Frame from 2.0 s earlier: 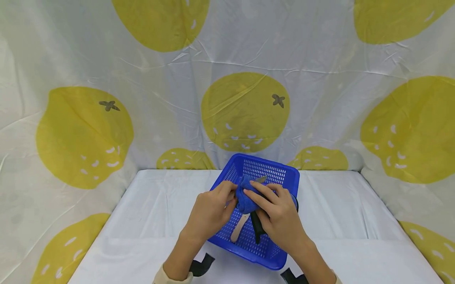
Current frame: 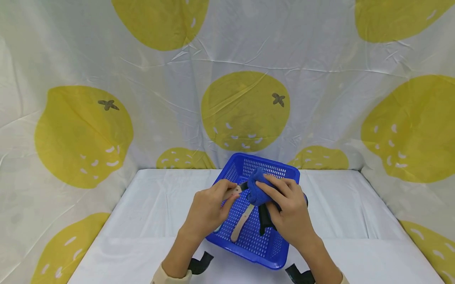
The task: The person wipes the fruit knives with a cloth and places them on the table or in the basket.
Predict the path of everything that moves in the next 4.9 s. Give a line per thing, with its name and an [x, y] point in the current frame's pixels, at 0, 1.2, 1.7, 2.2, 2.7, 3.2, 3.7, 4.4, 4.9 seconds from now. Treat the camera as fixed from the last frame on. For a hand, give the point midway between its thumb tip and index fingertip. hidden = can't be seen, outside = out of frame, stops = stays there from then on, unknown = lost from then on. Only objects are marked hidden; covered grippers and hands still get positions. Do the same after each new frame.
blue and black cloth: [261, 193] [255, 196] [269, 188] [275, 184] [250, 201] [253, 199] [267, 191] [278, 184] [254, 198]
right hand: [258, 192] [251, 194] [266, 185] [272, 183] [245, 199] [248, 197] [264, 188] [275, 182] [251, 197]

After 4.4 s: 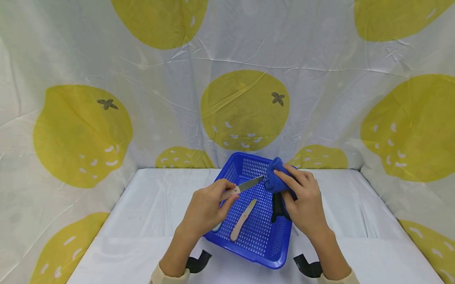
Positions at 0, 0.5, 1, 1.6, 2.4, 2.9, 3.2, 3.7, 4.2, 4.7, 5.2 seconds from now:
pink-handled fruit knife: [237, 189] [237, 192] [235, 193] [238, 190] [237, 185] [236, 190] [235, 194] [238, 192] [238, 190] [232, 184] [233, 180]
blue and black cloth: [277, 183] [254, 198] [250, 199] [266, 189] [283, 179] [251, 199] [250, 201] [255, 197] [275, 185] [277, 182] [273, 184]
right hand: [275, 181] [251, 196] [246, 197] [262, 185] [281, 177] [247, 197] [244, 199] [252, 195] [271, 183] [275, 180] [270, 183]

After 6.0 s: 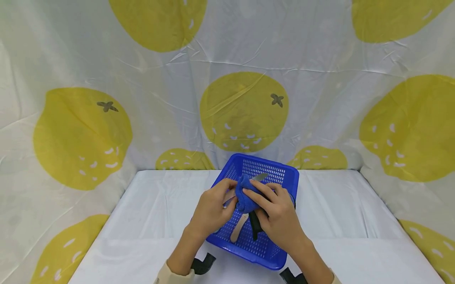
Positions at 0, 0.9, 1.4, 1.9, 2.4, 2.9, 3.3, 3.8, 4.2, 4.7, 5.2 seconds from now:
blue and black cloth: [250, 200] [255, 196] [269, 186] [273, 184] [248, 201] [249, 199] [254, 195] [274, 184] [272, 184] [248, 200] [252, 198]
right hand: [244, 199] [251, 193] [268, 183] [270, 183] [243, 200] [245, 197] [251, 193] [273, 181] [270, 183] [244, 198] [247, 196]

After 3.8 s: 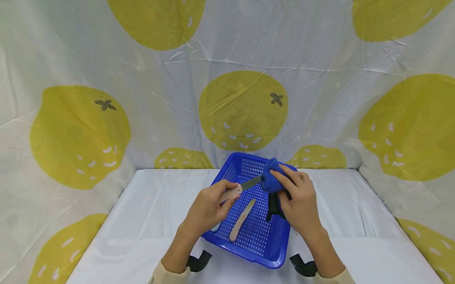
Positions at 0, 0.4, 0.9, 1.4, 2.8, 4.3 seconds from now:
blue and black cloth: [274, 183] [271, 184] [248, 200] [251, 198] [259, 192] [270, 187]
right hand: [272, 180] [269, 183] [243, 198] [247, 196] [255, 191] [267, 183]

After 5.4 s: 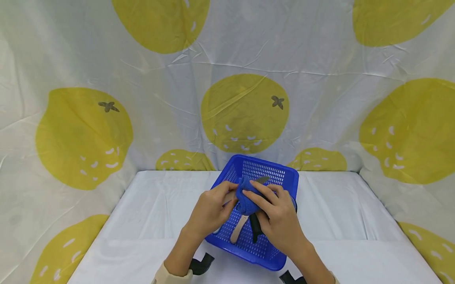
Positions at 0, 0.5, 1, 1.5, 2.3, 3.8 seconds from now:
pink-handled fruit knife: [235, 193] [237, 194] [241, 192] [239, 190] [236, 193] [233, 222]
blue and black cloth: [250, 201] [253, 199] [265, 193] [282, 184] [279, 187] [294, 197]
left hand: [234, 195] [235, 195] [235, 196] [233, 194] [232, 196] [217, 195]
right hand: [246, 200] [249, 197] [262, 190] [279, 182] [277, 184] [290, 193]

